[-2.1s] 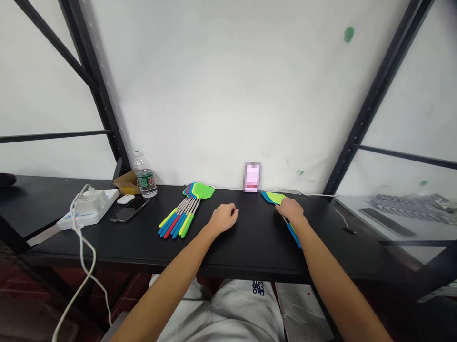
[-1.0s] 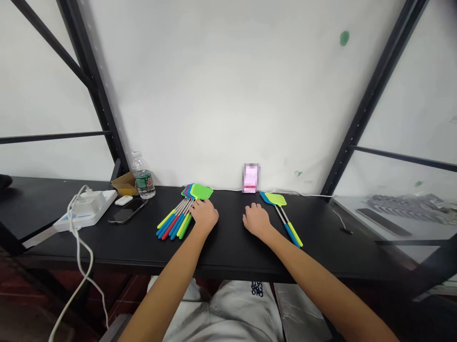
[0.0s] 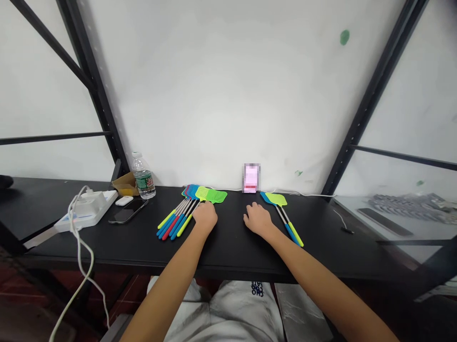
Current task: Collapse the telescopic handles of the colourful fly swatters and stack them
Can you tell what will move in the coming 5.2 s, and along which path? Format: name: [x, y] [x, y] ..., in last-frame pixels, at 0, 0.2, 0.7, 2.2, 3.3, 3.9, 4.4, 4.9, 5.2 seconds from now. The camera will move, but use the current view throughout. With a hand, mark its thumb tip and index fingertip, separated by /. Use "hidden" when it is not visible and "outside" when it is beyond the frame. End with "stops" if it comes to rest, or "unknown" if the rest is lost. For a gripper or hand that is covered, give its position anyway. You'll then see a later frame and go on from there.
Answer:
green fly swatter head: [216, 197] [213, 196] [239, 181] [269, 191] [282, 188] [297, 183] [287, 183] [271, 188] [263, 194]
telescopic metal swatter rod: hidden hidden [230, 196] [247, 206] [248, 203] [253, 199] [250, 205] [246, 210] [237, 220]
green swatter handle grip: [198, 235] [202, 235] [211, 237] hidden [234, 213] [231, 209] [225, 210] [212, 219] [212, 219]
left hand: [209, 211]/[208, 208] [208, 211]/[206, 208] [228, 202]/[227, 204] [245, 212]/[236, 219] [242, 211]/[235, 218] [237, 209]/[231, 215] [227, 210]/[225, 211] [244, 210]/[239, 215] [246, 217]/[241, 223]
right hand: [246, 214]/[249, 213] [246, 214]/[249, 213] [243, 207]/[247, 214] [255, 195]/[254, 206] unknown

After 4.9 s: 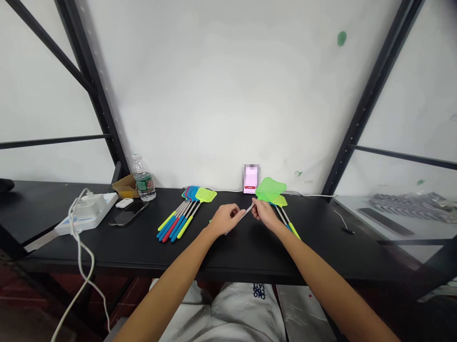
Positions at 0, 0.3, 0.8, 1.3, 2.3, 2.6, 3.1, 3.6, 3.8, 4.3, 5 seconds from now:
green fly swatter head: [270, 189] [262, 195] [259, 200] [255, 201] [252, 194] [252, 196] [253, 198] [254, 195] [270, 190] [254, 209] [255, 212]
telescopic metal swatter rod: [246, 212] [236, 222] [229, 228] [225, 231] stops
right hand: [252, 198]/[254, 210] [246, 201]/[249, 211] [244, 203]/[251, 214] [241, 204]/[248, 215] [256, 197]/[254, 197] [256, 196]/[256, 198] [255, 197]/[259, 199] [259, 193]/[259, 194] [270, 189]/[273, 192] [256, 205]/[263, 202] [261, 202]/[264, 205]

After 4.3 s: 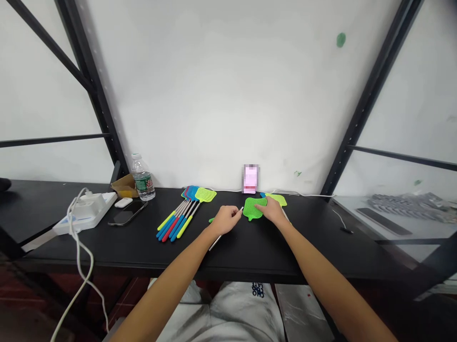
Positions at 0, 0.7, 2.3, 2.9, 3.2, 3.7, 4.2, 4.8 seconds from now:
telescopic metal swatter rod: [226, 229] [225, 229] [249, 203] stops
green swatter handle grip: [212, 220] [212, 220] [212, 220] [212, 220] [212, 220] [218, 216] [224, 212] [224, 211]
left hand: [242, 211]/[236, 220] [242, 215]/[236, 222] [241, 210]/[237, 216] [243, 211]/[239, 217] [243, 210]/[239, 218] [238, 209]/[235, 215] [228, 210]/[226, 210] [221, 213]/[221, 212]
right hand: [256, 204]/[262, 202] [261, 202]/[264, 204] [264, 190]/[269, 199] [265, 189]/[271, 198] [267, 187]/[273, 197] [269, 189]/[274, 198] [268, 193]/[273, 199] [270, 193]/[274, 199]

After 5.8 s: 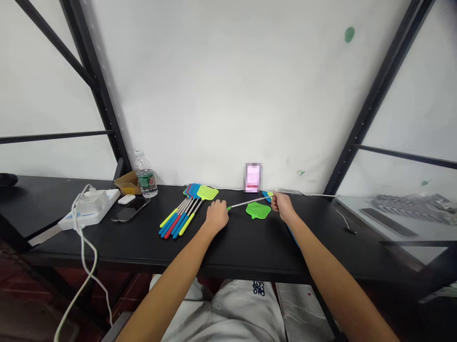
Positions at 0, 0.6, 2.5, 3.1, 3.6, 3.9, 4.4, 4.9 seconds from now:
green fly swatter head: [258, 210] [258, 210] hidden [281, 193] stops
left hand: [226, 210]/[225, 209] [230, 208]/[231, 208] [232, 206]/[232, 209] [230, 206]/[231, 208] [231, 207]/[231, 209] [231, 207]/[232, 209] [231, 208]/[232, 211] [233, 209]/[233, 213]

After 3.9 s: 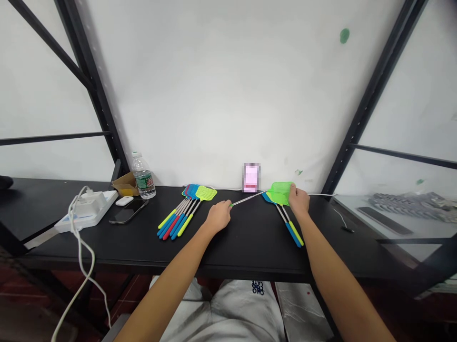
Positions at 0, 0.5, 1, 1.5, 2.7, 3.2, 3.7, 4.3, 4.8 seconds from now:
green fly swatter head: [280, 193] [282, 195] [283, 194] [281, 196] [279, 196] [278, 198] [277, 197] [276, 196] [274, 200]
right hand: [293, 185]/[290, 193] [292, 185]/[291, 194] [295, 185]/[292, 192] [293, 188]/[291, 194] [287, 189]/[288, 196] [285, 191]/[287, 198] [284, 189]/[285, 196] [284, 189]/[285, 196] [280, 192]/[282, 199]

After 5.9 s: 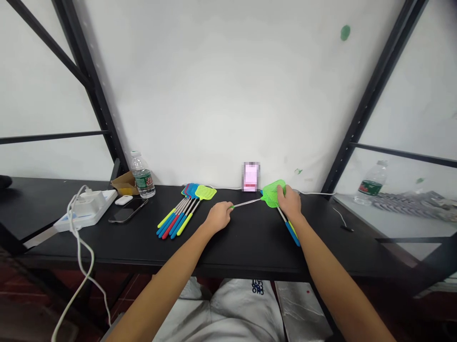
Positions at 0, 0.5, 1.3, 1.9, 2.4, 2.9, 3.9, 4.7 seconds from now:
green fly swatter head: [273, 194] [272, 194] [272, 193] [272, 175] [282, 173] [286, 192] [282, 197] [285, 197]
telescopic metal swatter rod: [248, 202] [247, 202] [247, 203] [249, 197] [282, 196] [294, 207] hidden [292, 213]
green swatter handle grip: [231, 207] [231, 208] [232, 208] [236, 209] [284, 217] [306, 229] [299, 230] [301, 233]
yellow fly swatter: [196, 207] [196, 207] [196, 207] [196, 207] [196, 207] [196, 207] [196, 208] [225, 200]
left hand: [231, 209]/[232, 212] [230, 209]/[232, 211] [232, 208]/[234, 211] [241, 210]/[241, 211] [240, 210]/[238, 214] [232, 207]/[231, 211] [201, 206]/[198, 204] [226, 202]/[222, 204]
right hand: [278, 187]/[280, 194] [276, 188]/[279, 194] [279, 184]/[280, 191] [246, 197]/[248, 205] [278, 186]/[280, 196] [290, 204]/[293, 212] [286, 195]/[288, 200] [242, 205]/[246, 212]

